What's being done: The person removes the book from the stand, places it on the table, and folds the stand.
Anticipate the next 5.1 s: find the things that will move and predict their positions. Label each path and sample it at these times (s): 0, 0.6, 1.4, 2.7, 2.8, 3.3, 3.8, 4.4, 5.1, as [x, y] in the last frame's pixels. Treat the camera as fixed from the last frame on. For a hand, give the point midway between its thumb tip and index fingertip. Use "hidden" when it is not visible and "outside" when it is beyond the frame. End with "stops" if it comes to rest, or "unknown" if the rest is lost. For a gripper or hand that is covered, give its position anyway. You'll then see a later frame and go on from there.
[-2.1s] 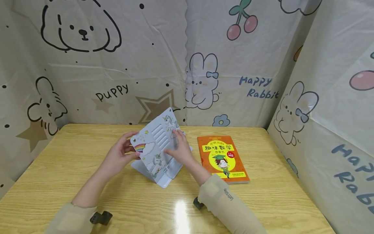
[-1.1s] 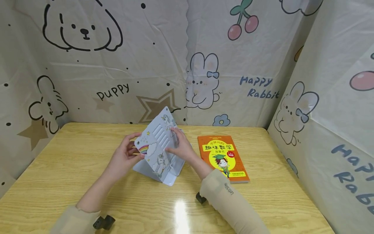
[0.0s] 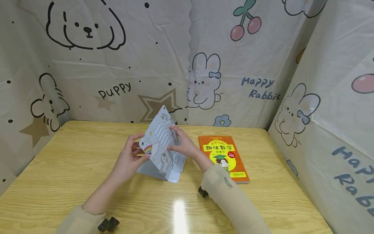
left hand: [148, 144] [151, 146] [152, 145] [152, 141] [152, 141] [155, 142] [156, 143] [157, 143] [165, 142]
right hand: [169, 136] [169, 136] [168, 139] [162, 152] [162, 152] [164, 152] [165, 153] [166, 153] [170, 149]

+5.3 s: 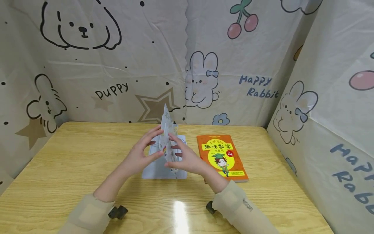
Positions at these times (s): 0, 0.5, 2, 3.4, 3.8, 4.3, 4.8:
left hand: [164, 141] [168, 141] [154, 138] [159, 148] [158, 150] unknown
right hand: [167, 147] [166, 142] [172, 138] [177, 140] stops

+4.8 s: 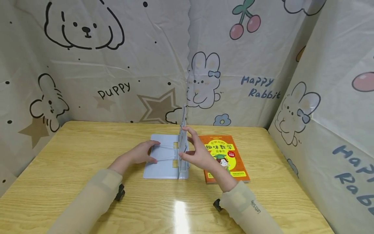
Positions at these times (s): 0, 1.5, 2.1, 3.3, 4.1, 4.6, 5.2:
light blue folding book stand with unicorn print: [175, 150] [175, 150] [174, 151] [175, 150] [172, 147] [167, 146] [163, 148]
left hand: [159, 151] [161, 143] [176, 125] unknown
right hand: [181, 140] [181, 138] [184, 139] [181, 148] [186, 146] [189, 148] [185, 148]

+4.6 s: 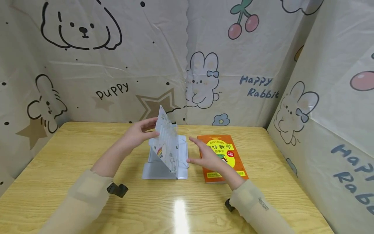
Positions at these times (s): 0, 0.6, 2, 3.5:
light blue folding book stand with unicorn print: [166, 146] [162, 148] [155, 154] [155, 156]
left hand: [159, 125] [147, 131] [133, 147] [132, 154]
right hand: [188, 148] [184, 148] [180, 145] [179, 149]

